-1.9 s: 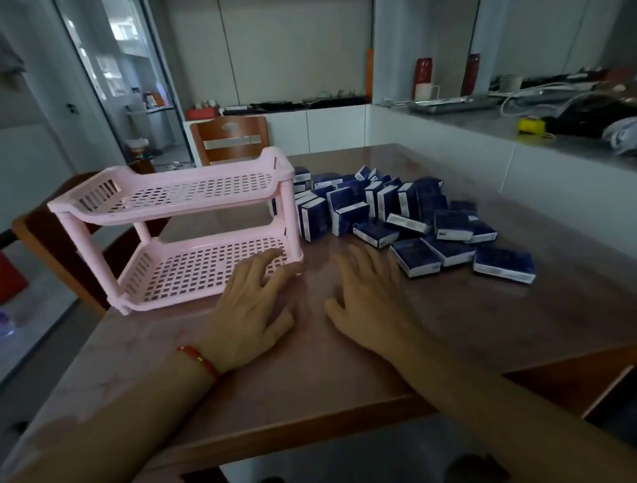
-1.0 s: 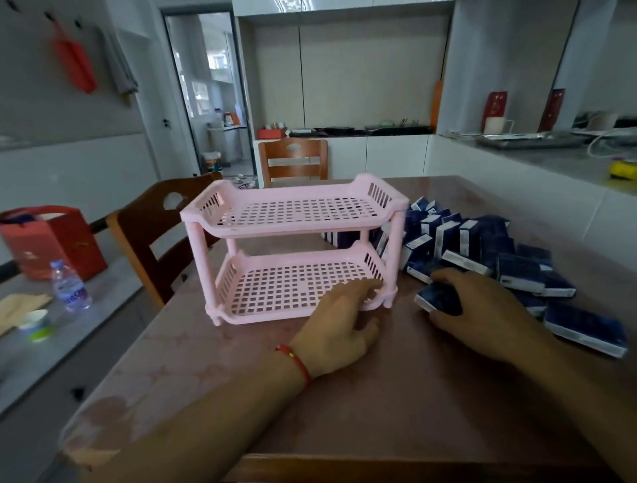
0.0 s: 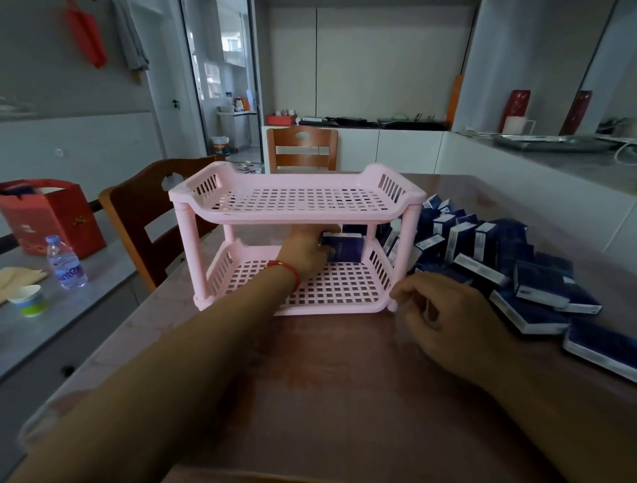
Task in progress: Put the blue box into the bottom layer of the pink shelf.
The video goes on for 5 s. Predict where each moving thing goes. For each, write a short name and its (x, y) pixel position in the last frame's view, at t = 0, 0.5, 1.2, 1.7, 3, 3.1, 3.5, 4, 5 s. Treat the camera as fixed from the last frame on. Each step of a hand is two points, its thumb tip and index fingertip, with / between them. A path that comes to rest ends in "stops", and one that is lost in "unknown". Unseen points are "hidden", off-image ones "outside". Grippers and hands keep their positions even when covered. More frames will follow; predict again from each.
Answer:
blue box: (602, 348) (602, 348) (602, 348) (602, 348) (425, 359) (414, 359) (380, 328) (301, 274) (307, 251)
blue box: (529, 313) (529, 313) (529, 313) (529, 313) (492, 342) (499, 356) (462, 345) (330, 275) (319, 274)
left hand: (325, 250)/(335, 231) (334, 250)/(329, 226) (336, 249)/(334, 231) (338, 251)/(334, 226) (431, 395)/(436, 333) (419, 397)/(426, 345) (393, 370)/(400, 304) (330, 290)/(330, 253) (301, 275)/(312, 249)
right hand: (405, 307)/(391, 297) (408, 300)/(397, 291) (408, 299)/(398, 291) (415, 295)/(406, 286) (472, 349)/(460, 308) (473, 366)/(457, 318) (431, 371)/(429, 289) (321, 269)/(333, 236) (345, 277)/(349, 252)

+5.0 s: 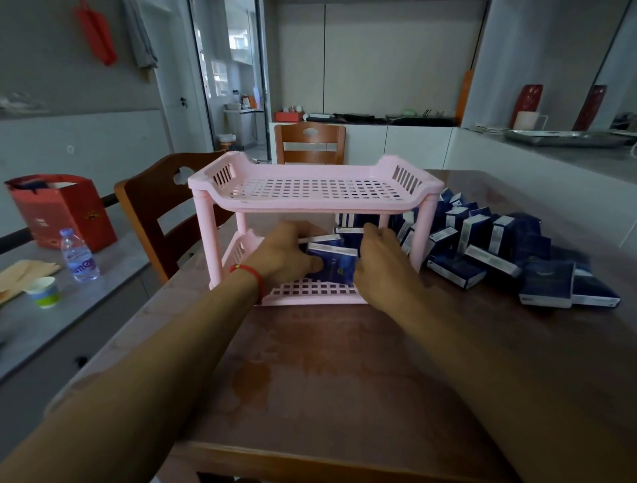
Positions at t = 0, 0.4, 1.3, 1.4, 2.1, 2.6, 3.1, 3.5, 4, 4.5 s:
blue box: (318, 242) (343, 242) (356, 237) (355, 235) (359, 235) (357, 236) (365, 238) stops
blue box: (331, 264) (347, 260) (354, 252) (353, 249) (353, 250) (352, 251) (371, 253) stops
blue box: (546, 283) (546, 283) (546, 283) (546, 283) (546, 283) (546, 283) (546, 283) (540, 283) (508, 315) (474, 308)
blue box: (594, 292) (594, 292) (594, 292) (594, 292) (594, 292) (594, 292) (579, 281) (570, 292) (546, 348) (504, 348)
left hand: (313, 265)/(324, 240) (337, 269)/(341, 226) (358, 269)/(356, 227) (364, 267)/(358, 226) (354, 270)/(353, 216) (352, 272)/(350, 213) (348, 244)/(350, 250) (399, 315)/(396, 296) (379, 307)/(382, 290) (462, 332)/(467, 292)
right hand: (358, 267)/(362, 243) (355, 283)/(356, 244) (363, 288)/(365, 256) (354, 280)/(361, 253) (349, 279)/(364, 240) (347, 276)/(359, 239) (561, 279)/(575, 268) (526, 294)/(551, 274) (510, 330)/(511, 301) (489, 343)/(482, 294)

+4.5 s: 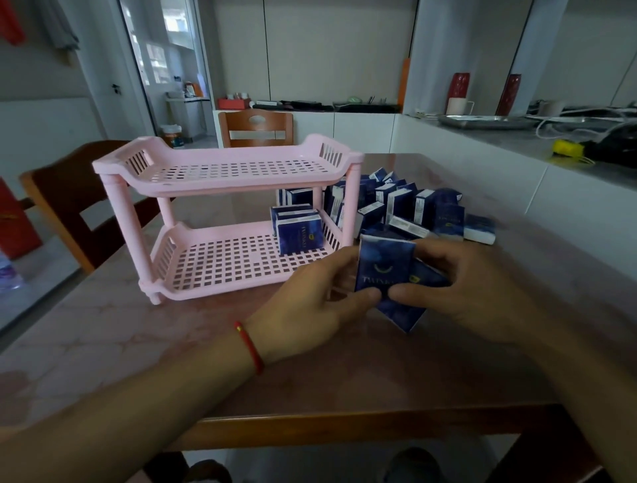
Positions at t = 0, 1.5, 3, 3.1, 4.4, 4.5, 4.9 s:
blue box: (383, 266) (301, 244) (290, 248) (286, 245) (280, 243) (278, 243) (301, 240)
blue box: (412, 299) (299, 224) (282, 227) (281, 226) hidden hidden (300, 229)
left hand: (375, 289)/(380, 253) (291, 260)/(271, 216) (277, 216)/(294, 206) (275, 220)/(288, 206) (276, 225)/(275, 199) (274, 221)/(271, 194) (282, 245)/(281, 237)
right hand: (394, 294)/(388, 252) (307, 272)/(305, 260) (294, 253)/(295, 220) (285, 253)/(295, 220) (276, 258)/(284, 210) (275, 255)/(275, 212) (397, 240)/(404, 220)

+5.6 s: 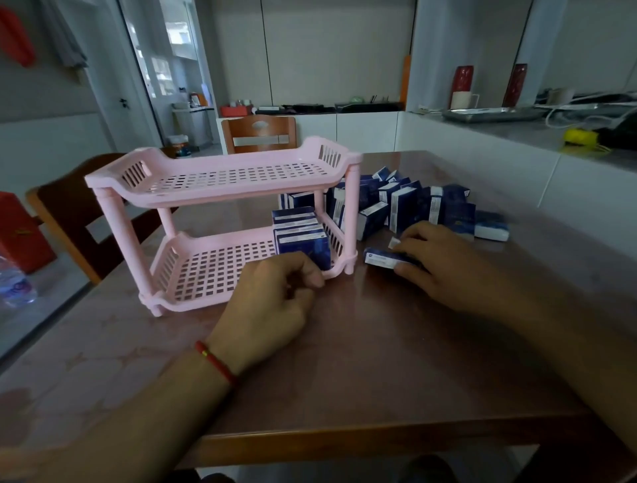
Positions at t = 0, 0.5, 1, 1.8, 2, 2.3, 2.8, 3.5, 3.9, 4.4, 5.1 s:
blue box: (390, 260) (293, 254) (308, 259) (311, 258) (299, 261) stops
blue box: (400, 245) (386, 280) (393, 279) (381, 276) (333, 270) (239, 234) (253, 231) (252, 229) (251, 221) stops
blue box: (491, 226) (491, 226) (491, 226) (491, 226) (491, 226) (491, 226) (491, 226) (491, 226) (488, 233) (485, 243) (425, 278)
left hand: (298, 293)/(318, 285) (291, 251)/(282, 238) (296, 264)/(287, 246) (294, 266)/(270, 231) (293, 275)/(297, 245) (234, 241)/(233, 226) (240, 229)/(236, 210) (246, 230)/(229, 204) (251, 239)/(239, 212) (433, 274)/(436, 254) (423, 276)/(425, 251)
right hand: (392, 263)/(388, 241) (378, 296)/(369, 277) (398, 284)/(381, 258) (391, 289)/(371, 255) (349, 276)/(331, 246) (298, 241)/(289, 223) (327, 257)/(315, 250) (336, 249)/(328, 242) (410, 212)/(409, 215) (489, 258)/(498, 258) (444, 235)/(462, 197)

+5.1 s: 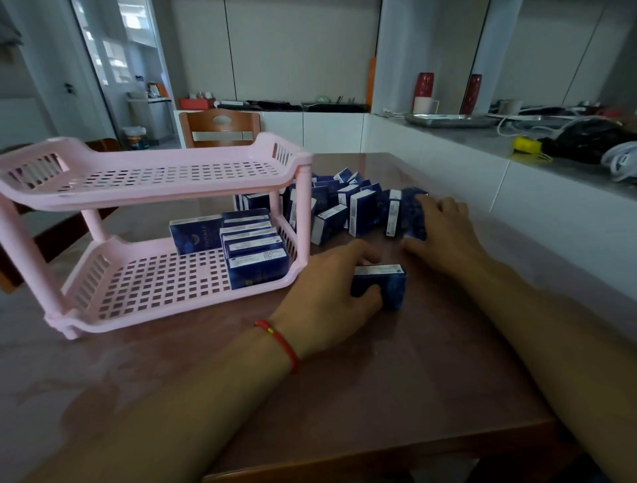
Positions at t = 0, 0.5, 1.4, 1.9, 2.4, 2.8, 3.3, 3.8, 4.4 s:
blue box: (380, 286) (354, 268) (158, 243) (193, 247) (201, 246) (200, 247) (192, 249) (185, 247) (185, 247)
blue box: (417, 225) (435, 226) (164, 216) (195, 229) (201, 225) (200, 225) (193, 226) stops
blue box: (394, 217) (394, 217) (394, 217) (394, 217) (394, 217) (394, 217) (394, 217) (356, 216) (373, 220)
left hand: (377, 284)/(380, 258) (350, 258)/(353, 246) (171, 256)/(153, 212) (187, 255)/(185, 217) (188, 253)/(187, 223) (195, 257)/(192, 226) (184, 251)/(174, 205) (318, 300)/(324, 296) (305, 289)/(322, 281)
right hand: (402, 239)/(419, 201) (404, 225)/(432, 193) (233, 264)/(231, 252) (254, 269)/(242, 251) (254, 273)/(241, 240) (253, 273)/(242, 239) (253, 259)/(240, 249) (366, 232)/(358, 195) (367, 222)/(380, 200)

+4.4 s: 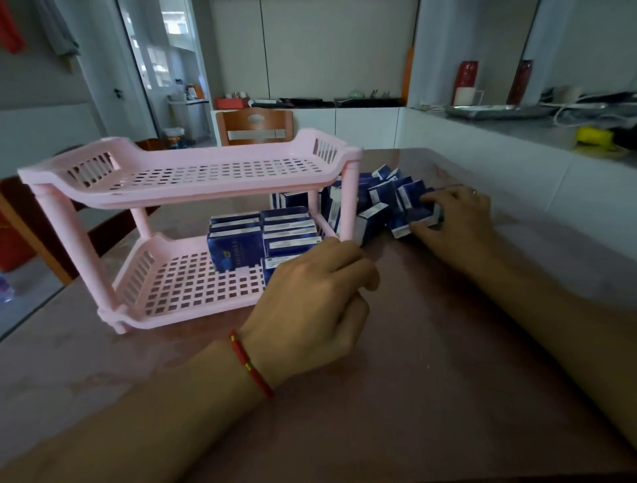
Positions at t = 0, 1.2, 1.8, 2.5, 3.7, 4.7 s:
blue box: (417, 220) (378, 279) (229, 312) (219, 242) (235, 243) (233, 244)
blue box: hidden (431, 236) (282, 301) (232, 265) (241, 267) (238, 269)
left hand: (351, 294)/(368, 286) (371, 295)/(382, 260) (254, 349)/(279, 281) (227, 265)/(212, 233) (236, 272)/(213, 225) (232, 279)/(209, 224)
right hand: (411, 222)/(425, 198) (424, 241)/(441, 229) (285, 316)/(275, 286) (321, 275)/(303, 261) (320, 270)/(309, 252) (312, 267)/(300, 253)

